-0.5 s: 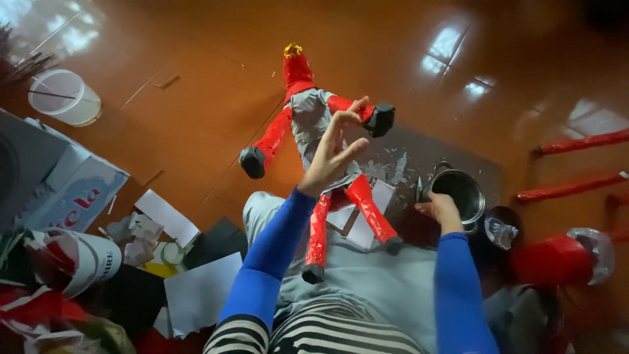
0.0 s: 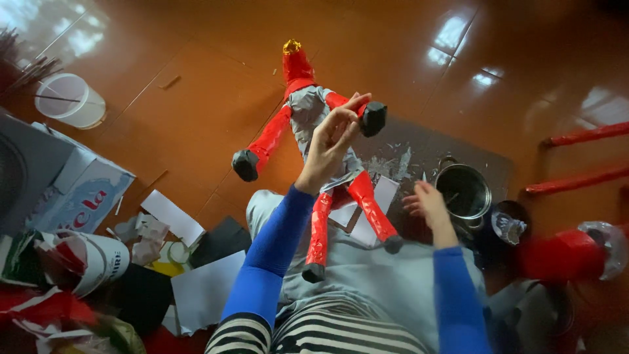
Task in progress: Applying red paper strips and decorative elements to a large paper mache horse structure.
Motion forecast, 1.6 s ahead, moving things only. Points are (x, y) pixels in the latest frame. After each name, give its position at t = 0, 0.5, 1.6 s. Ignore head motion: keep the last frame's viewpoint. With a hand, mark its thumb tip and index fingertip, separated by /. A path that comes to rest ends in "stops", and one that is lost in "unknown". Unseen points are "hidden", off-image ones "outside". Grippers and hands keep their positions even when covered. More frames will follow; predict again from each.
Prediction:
right hand: (417, 186)/(413, 183) (381, 206)/(372, 195) (372, 122)/(406, 84)

